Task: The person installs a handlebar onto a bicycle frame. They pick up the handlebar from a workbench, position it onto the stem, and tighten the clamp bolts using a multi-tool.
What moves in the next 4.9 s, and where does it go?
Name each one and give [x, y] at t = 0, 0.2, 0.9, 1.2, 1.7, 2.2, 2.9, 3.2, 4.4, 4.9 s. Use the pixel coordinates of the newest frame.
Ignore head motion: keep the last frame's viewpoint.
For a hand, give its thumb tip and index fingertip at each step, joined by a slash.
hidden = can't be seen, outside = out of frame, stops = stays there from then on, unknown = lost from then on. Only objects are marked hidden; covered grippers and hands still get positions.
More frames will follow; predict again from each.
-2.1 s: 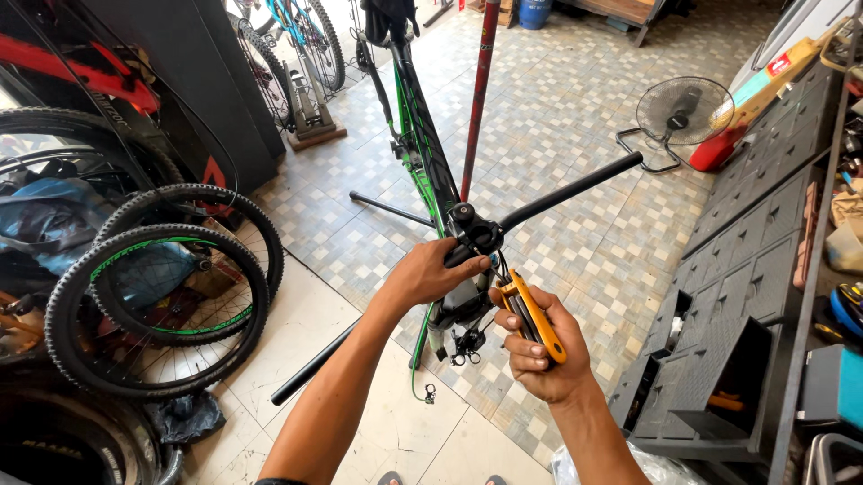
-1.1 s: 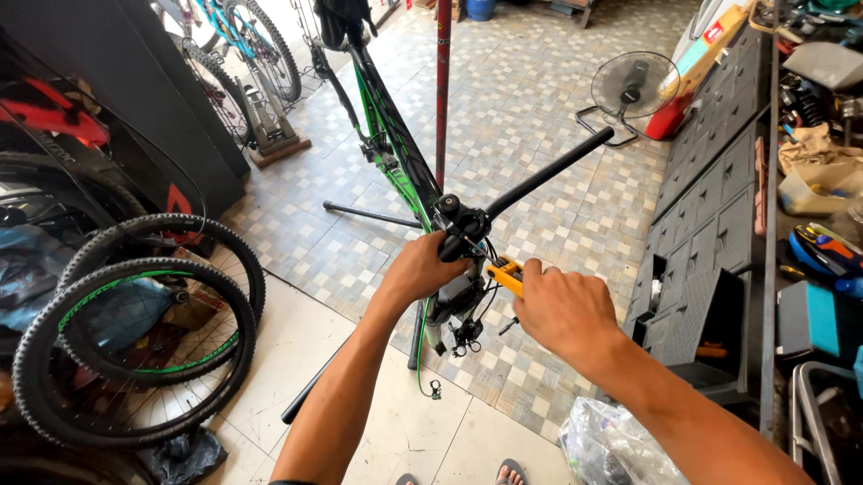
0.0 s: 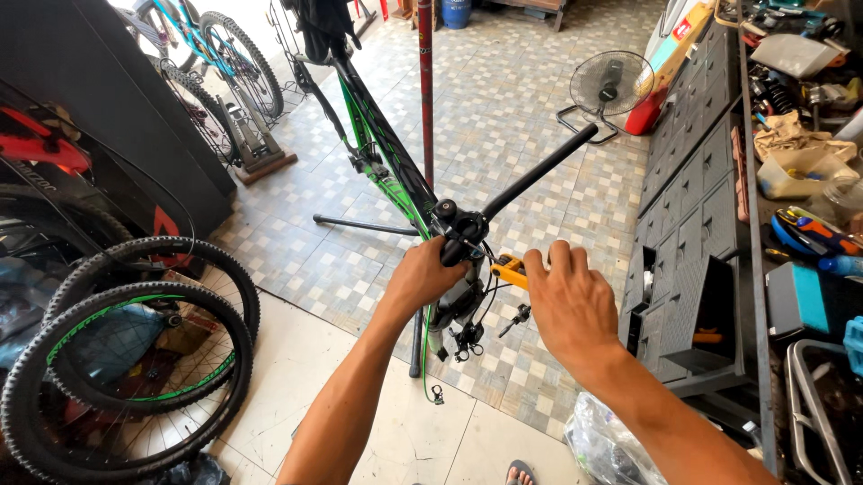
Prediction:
yellow folding multi-tool: [525, 276] [535, 300] [521, 295] [530, 296] [521, 295] [525, 289] [520, 290] [540, 288] [544, 266] [545, 285]
right hand: [546, 280]/[540, 260] [553, 320]/[526, 266] [529, 319]/[508, 275] [526, 308]/[507, 281] [527, 315]/[539, 290] [529, 309]/[536, 282] [542, 303]/[536, 282] [530, 308]/[533, 272] [531, 275]/[534, 259] [535, 265]/[525, 282]

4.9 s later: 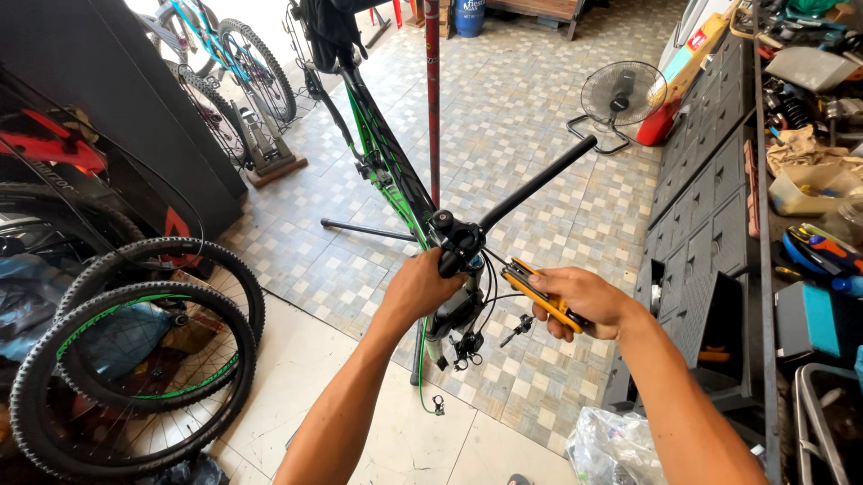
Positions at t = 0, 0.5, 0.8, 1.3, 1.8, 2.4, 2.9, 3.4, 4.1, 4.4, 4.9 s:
yellow folding multi-tool: [543, 296] [534, 284] [536, 282] [539, 278] [537, 283] [541, 277] [534, 276] [536, 284] [533, 276] [536, 272] [538, 267]
right hand: [534, 277]/[524, 293] [541, 304]/[550, 282] [534, 301]/[554, 284] [548, 289]/[559, 270] [552, 300]/[556, 279] [544, 298]/[554, 278] [551, 287]/[541, 252] [536, 302]/[535, 262] [533, 294]/[522, 251] [528, 293]/[515, 248] [547, 284]/[524, 240]

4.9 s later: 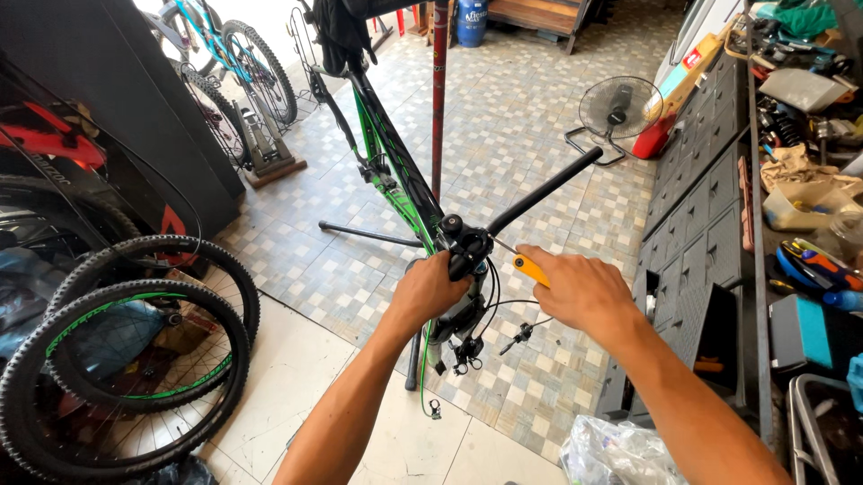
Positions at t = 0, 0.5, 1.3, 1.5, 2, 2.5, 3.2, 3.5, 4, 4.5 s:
black riser handlebar: [473, 247] [470, 247] [471, 246] [470, 248] [467, 246] [464, 252] [459, 257] stops
yellow folding multi-tool: [537, 272] [538, 268] [535, 271] [535, 268] [529, 269] [525, 277] [518, 286] [523, 286] [525, 295] [524, 297]
left hand: [469, 281]/[447, 277] [468, 280]/[444, 277] [468, 280]/[446, 276] [468, 280]/[446, 275] [449, 274]/[438, 267] [432, 306]/[426, 284] [416, 284]/[415, 286] [424, 269]/[424, 273] [429, 267]/[429, 261] [437, 279]/[435, 286]
right hand: [546, 288]/[524, 245] [542, 288]/[548, 253] [555, 285]/[552, 264] [555, 280]/[556, 260] [531, 290]/[538, 247] [533, 294]/[518, 249] [528, 303]/[505, 256] [533, 304]/[510, 257] [533, 309]/[516, 263] [536, 314]/[521, 268]

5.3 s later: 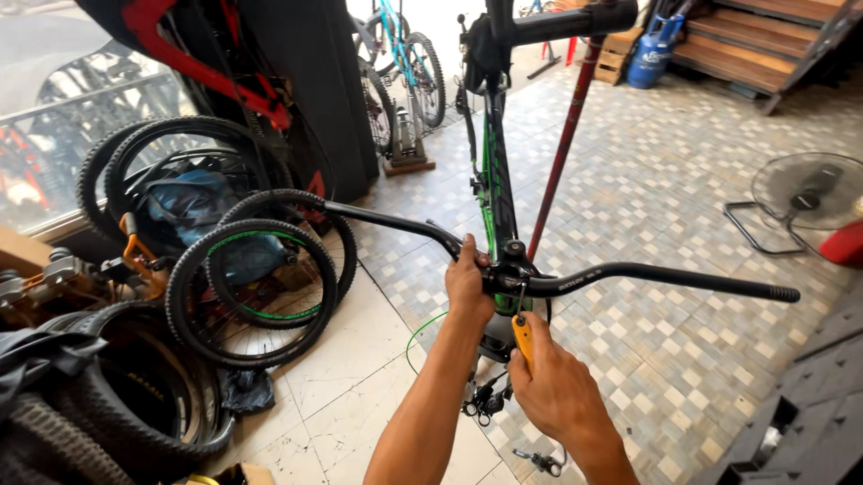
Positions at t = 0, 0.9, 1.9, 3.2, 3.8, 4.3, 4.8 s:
yellow folding multi-tool: [525, 345] [534, 336] [562, 334] [549, 354] stops
left hand: [467, 235]/[474, 254] [477, 256]/[478, 257] [488, 273]/[485, 264] [468, 267]/[471, 267] [471, 269]/[474, 273] [474, 270]/[478, 279] [474, 266]/[479, 279]
right hand: [516, 351]/[531, 315] [522, 340]/[532, 304] [548, 341]/[556, 308] [531, 334]/[541, 329] [528, 337]/[539, 329] stops

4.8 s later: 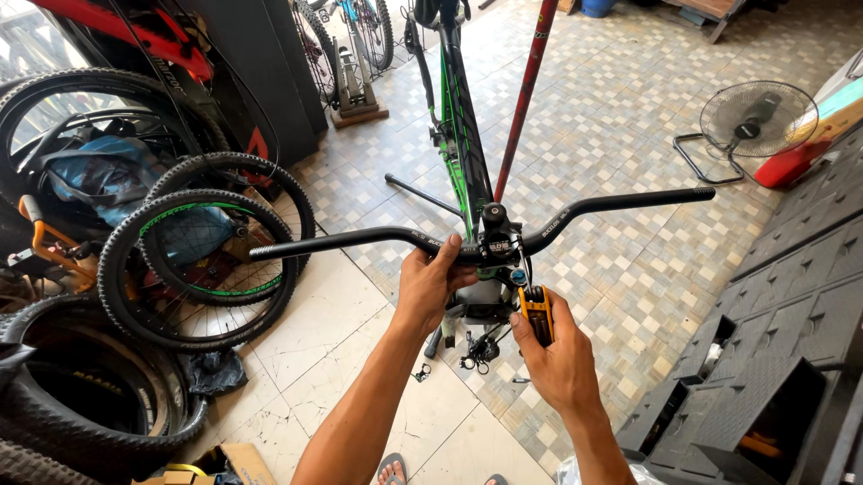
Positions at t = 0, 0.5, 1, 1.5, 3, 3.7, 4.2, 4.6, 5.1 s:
yellow folding multi-tool: [537, 322] [531, 320] [526, 317] [521, 317] [519, 332] [520, 335] [526, 331] [525, 332] [488, 343]
right hand: [514, 315]/[534, 299] [512, 316]/[537, 287] [507, 316]/[531, 290] [504, 317]/[533, 286] [536, 301]/[500, 294] [537, 302]/[504, 297] [522, 304]/[511, 304] [539, 300]/[504, 285] [484, 314]/[480, 286]

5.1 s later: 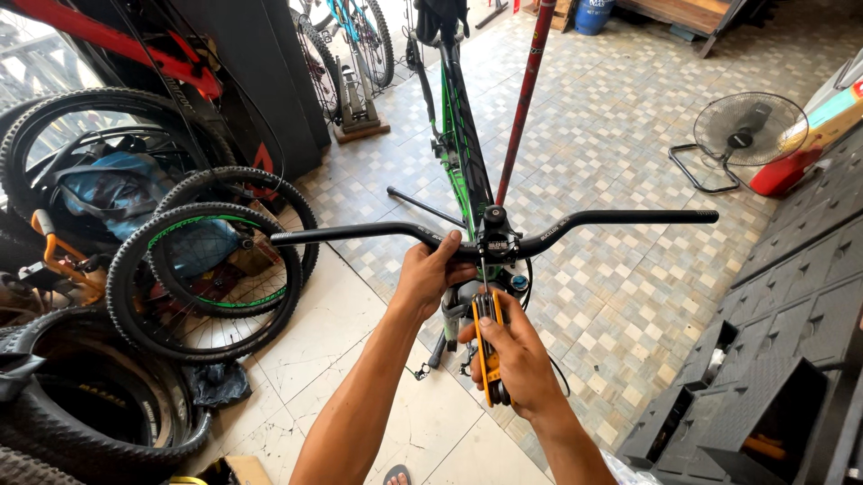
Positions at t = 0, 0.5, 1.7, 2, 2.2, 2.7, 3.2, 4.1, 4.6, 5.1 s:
yellow folding multi-tool: [491, 348] [492, 347] [499, 332] [497, 339] [503, 341] [486, 342] [495, 340] [499, 338] [497, 343] [534, 339]
right hand: [486, 319]/[481, 292] [484, 316]/[481, 291] [496, 303]/[485, 286] [507, 293]/[470, 288] [513, 298]/[488, 303] [507, 306]/[482, 304] [495, 302]/[483, 303] [508, 306]/[489, 306] [512, 311]/[481, 307] [547, 306]/[515, 303]

